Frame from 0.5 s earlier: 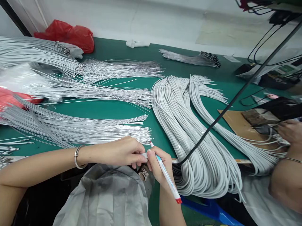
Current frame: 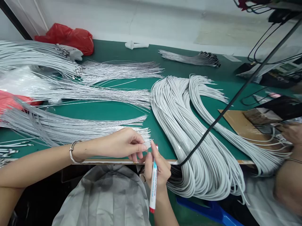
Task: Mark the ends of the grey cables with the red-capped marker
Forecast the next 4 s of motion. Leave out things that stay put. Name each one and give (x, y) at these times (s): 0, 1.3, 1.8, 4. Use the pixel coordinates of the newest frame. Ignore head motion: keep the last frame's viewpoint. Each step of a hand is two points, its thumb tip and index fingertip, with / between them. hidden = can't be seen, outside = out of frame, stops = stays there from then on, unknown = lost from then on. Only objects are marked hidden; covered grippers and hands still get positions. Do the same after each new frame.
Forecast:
red-capped white marker: (154, 180) (170, 169) (168, 169) (138, 190)
small bunch of thin grey cables: (147, 145) (142, 152) (142, 152) (169, 163)
left hand: (149, 150)/(144, 160) (143, 155)/(137, 161) (143, 155)/(137, 161) (163, 166)/(161, 156)
right hand: (148, 154)/(153, 139) (154, 150)/(151, 159) (153, 150)/(150, 157) (133, 146)/(121, 154)

